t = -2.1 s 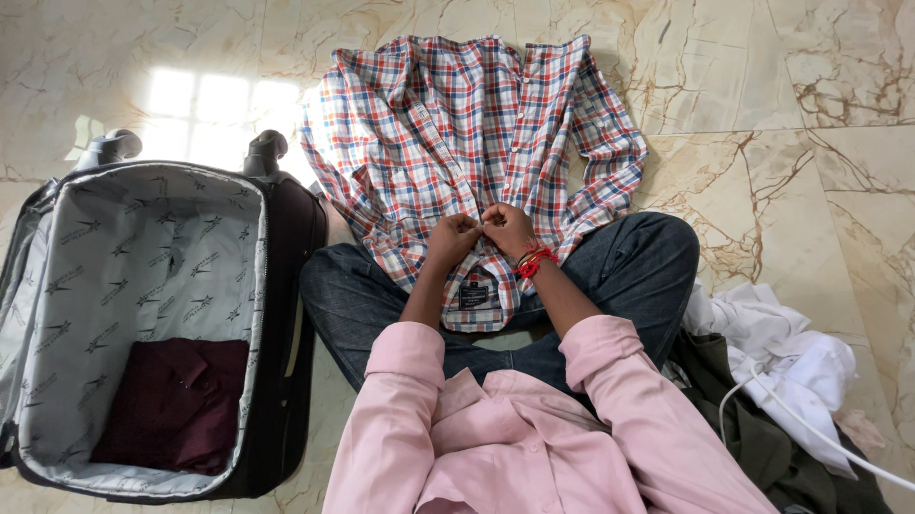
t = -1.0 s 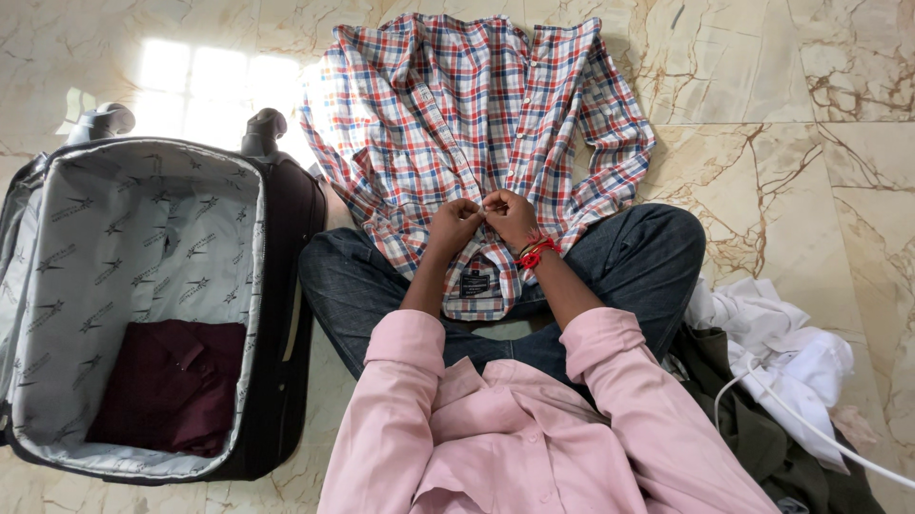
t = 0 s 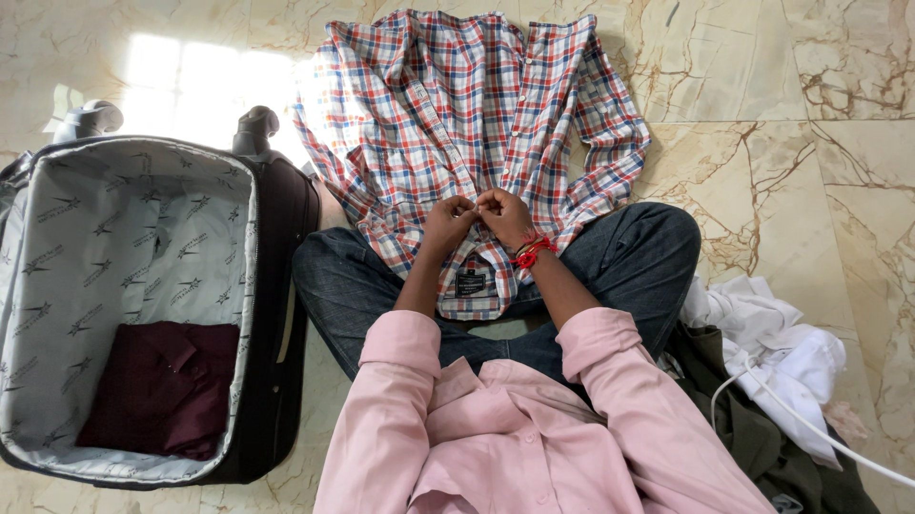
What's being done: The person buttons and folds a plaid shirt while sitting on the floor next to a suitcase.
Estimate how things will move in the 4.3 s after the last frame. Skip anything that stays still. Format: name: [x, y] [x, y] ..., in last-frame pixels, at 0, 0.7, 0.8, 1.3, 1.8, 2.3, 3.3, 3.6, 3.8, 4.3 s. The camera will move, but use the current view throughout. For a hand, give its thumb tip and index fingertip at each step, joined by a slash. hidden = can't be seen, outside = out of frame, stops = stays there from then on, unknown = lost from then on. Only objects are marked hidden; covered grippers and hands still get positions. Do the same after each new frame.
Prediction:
right hand: [480, 206]/[479, 204] [476, 212]/[473, 203] [474, 211]/[472, 205] [473, 212]/[481, 213] [478, 214]/[478, 211] [479, 209]/[475, 205] [489, 201]/[488, 189] [489, 201]/[491, 182] stops

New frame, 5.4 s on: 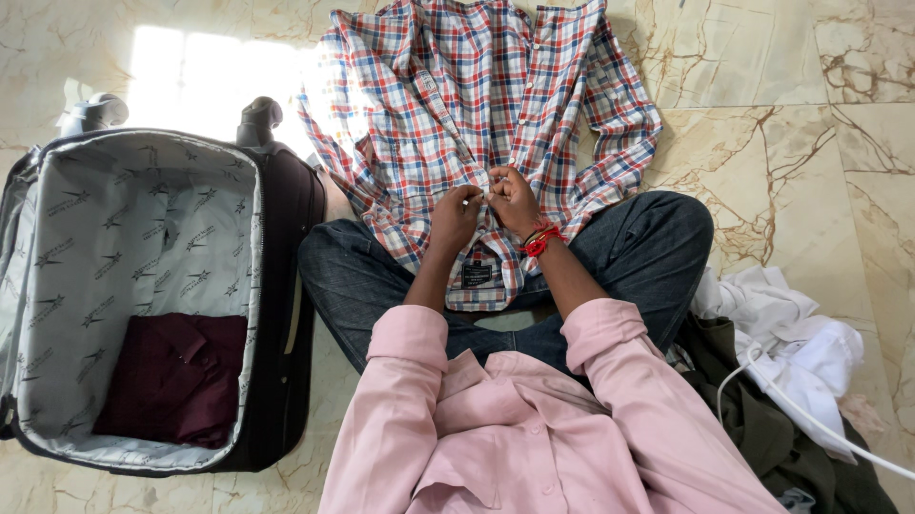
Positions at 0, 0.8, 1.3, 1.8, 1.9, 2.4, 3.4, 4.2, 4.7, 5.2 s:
left hand: [479, 197]/[478, 193] [483, 204]/[476, 200] [473, 207]/[480, 202] [476, 210]/[480, 205] [477, 208]/[480, 204] [483, 201]/[468, 202] [489, 188]/[471, 187] [473, 190]/[466, 188] [469, 199]/[463, 202] [468, 183]/[464, 178]
right hand: [489, 194]/[491, 172] [489, 197]/[487, 180] [490, 201]/[488, 185] [490, 205]/[487, 190] [490, 206]/[487, 193] [487, 222]/[490, 223] [495, 184]/[494, 184] [495, 197]/[495, 192] [495, 195]/[494, 190] [491, 190]/[490, 184]

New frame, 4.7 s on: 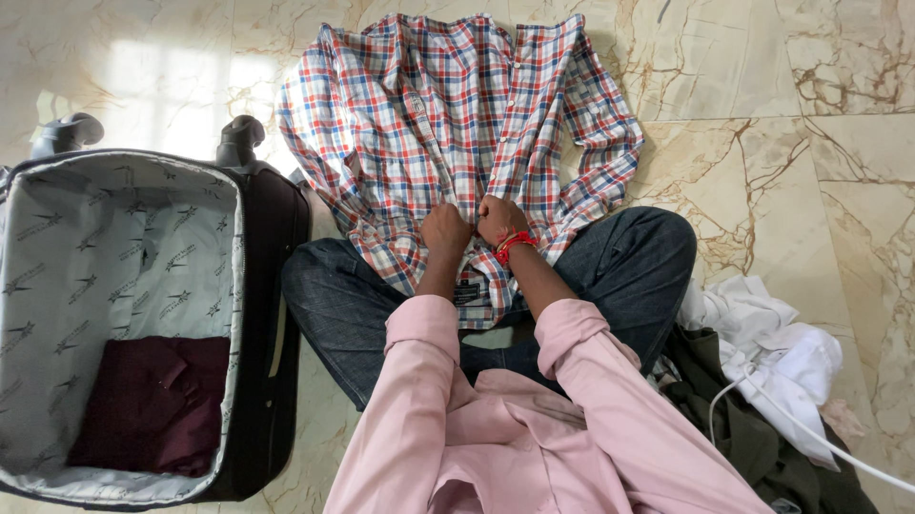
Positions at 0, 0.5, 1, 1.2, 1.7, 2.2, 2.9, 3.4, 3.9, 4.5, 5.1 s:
left hand: [458, 221]/[452, 223] [456, 206]/[452, 201] [427, 183]/[427, 194] [443, 188]/[440, 196] [477, 214]/[471, 220] [476, 211]/[465, 219] [465, 202]/[458, 205] [470, 202]/[464, 196] [474, 206]/[467, 198] stops
right hand: [484, 217]/[483, 213] [480, 213]/[478, 207] [511, 183]/[509, 179] [498, 193]/[497, 188] [486, 212]/[485, 209] [489, 212]/[491, 213] [484, 198]/[484, 194] [477, 199]/[478, 196] [480, 199]/[479, 195] [486, 203]/[485, 188] [479, 202]/[485, 184]

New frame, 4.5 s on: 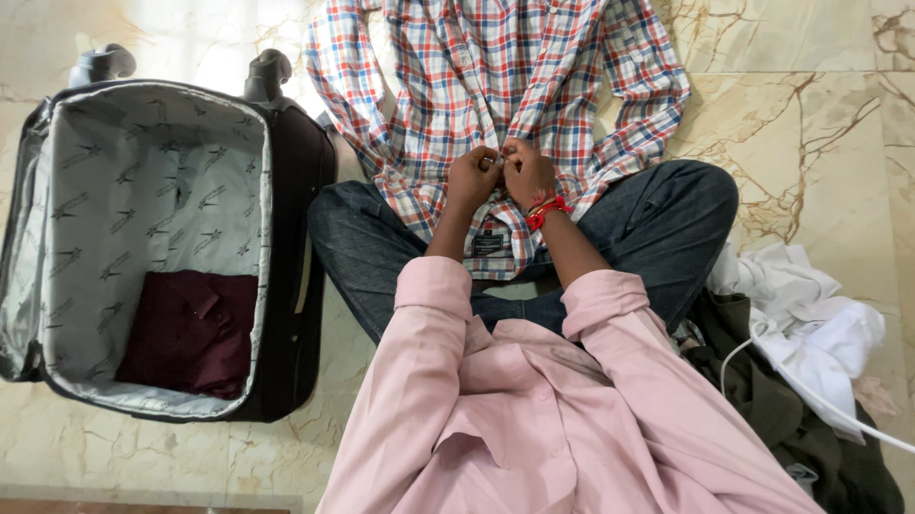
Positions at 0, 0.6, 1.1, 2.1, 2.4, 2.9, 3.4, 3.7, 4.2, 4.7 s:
left hand: [495, 164]/[492, 157] [494, 166]/[494, 157] [500, 173]/[502, 158] [497, 167]/[497, 156] [499, 166]/[496, 155] [493, 157]/[493, 152] [495, 158]/[492, 155] [496, 162]/[493, 157] [488, 161]/[492, 154] [409, 228]/[413, 186]
right hand: [508, 160]/[508, 144] [501, 158]/[508, 139] [505, 164]/[511, 140] [508, 162]/[511, 139] [508, 162]/[512, 138] [505, 159]/[505, 136] [504, 157]/[504, 135] [506, 154]/[509, 135] [507, 156]/[509, 138] [565, 221]/[553, 182]

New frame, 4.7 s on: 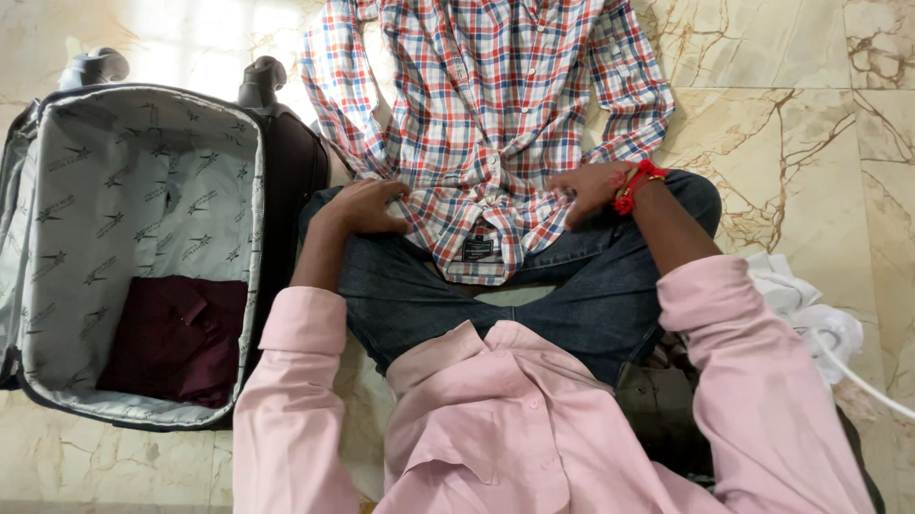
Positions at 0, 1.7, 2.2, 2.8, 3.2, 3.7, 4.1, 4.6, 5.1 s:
plaid shirt: [488, 109] outside [499, 80] [505, 172] [505, 176] [504, 169] stops
right hand: [562, 225]/[550, 186] outside [604, 151]/[608, 149] [648, 252]/[648, 232] [508, 174]/[504, 176] [513, 186]/[511, 187] [506, 191]/[507, 188] [503, 169]/[502, 167] [498, 168]/[496, 165]

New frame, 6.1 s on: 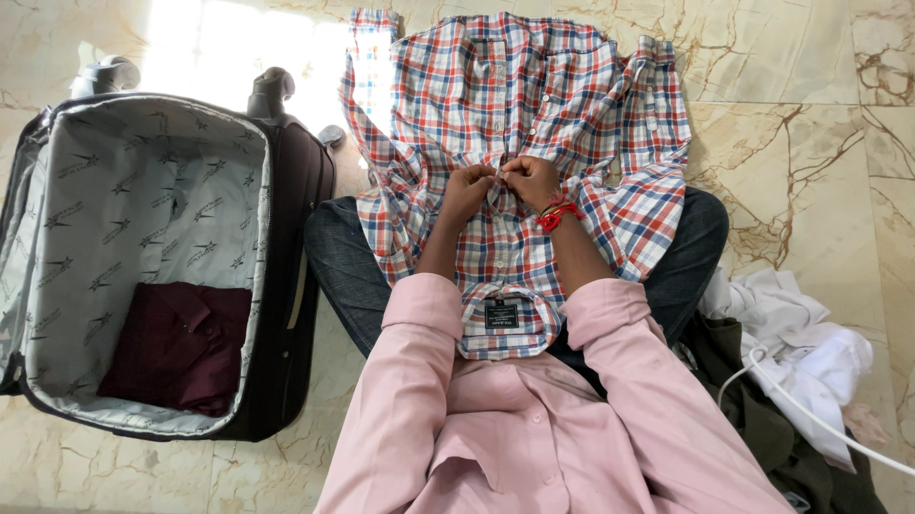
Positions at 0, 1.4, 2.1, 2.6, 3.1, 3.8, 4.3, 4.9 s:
left hand: [492, 178]/[496, 175] [498, 185]/[499, 174] [496, 181]/[497, 173] [493, 181]/[495, 173] [492, 182]/[494, 174] [491, 183]/[492, 176] [490, 187]/[489, 181] [491, 195]/[486, 193]
right hand: [506, 173]/[504, 170] [506, 180]/[512, 149] [504, 179]/[511, 149] [503, 179]/[509, 150] [504, 180]/[507, 152] [505, 179]/[505, 155] [505, 185]/[502, 163] [517, 174]/[534, 137]

